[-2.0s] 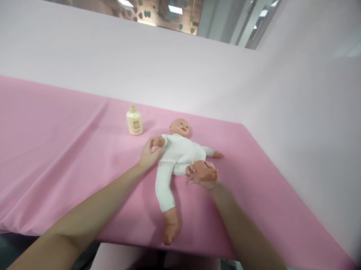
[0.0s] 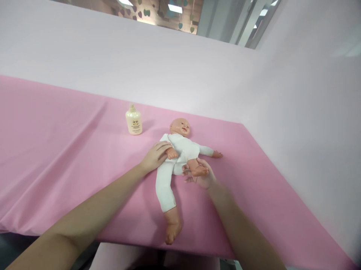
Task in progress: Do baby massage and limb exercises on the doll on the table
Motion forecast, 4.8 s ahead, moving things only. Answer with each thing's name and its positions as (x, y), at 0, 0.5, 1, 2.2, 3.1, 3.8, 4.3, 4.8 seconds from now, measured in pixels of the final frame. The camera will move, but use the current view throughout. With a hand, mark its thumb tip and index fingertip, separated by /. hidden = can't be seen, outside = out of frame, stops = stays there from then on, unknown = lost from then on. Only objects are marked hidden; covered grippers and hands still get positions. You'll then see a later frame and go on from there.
left hand: (168, 153)/(172, 147) (151, 137)/(148, 130) (139, 135)/(140, 133) (149, 135)/(146, 129) (149, 134)/(145, 128) (165, 146)/(164, 138) (139, 135)/(141, 134) (164, 145)/(162, 137)
right hand: (196, 157)/(187, 164) (199, 178)/(187, 185) unknown

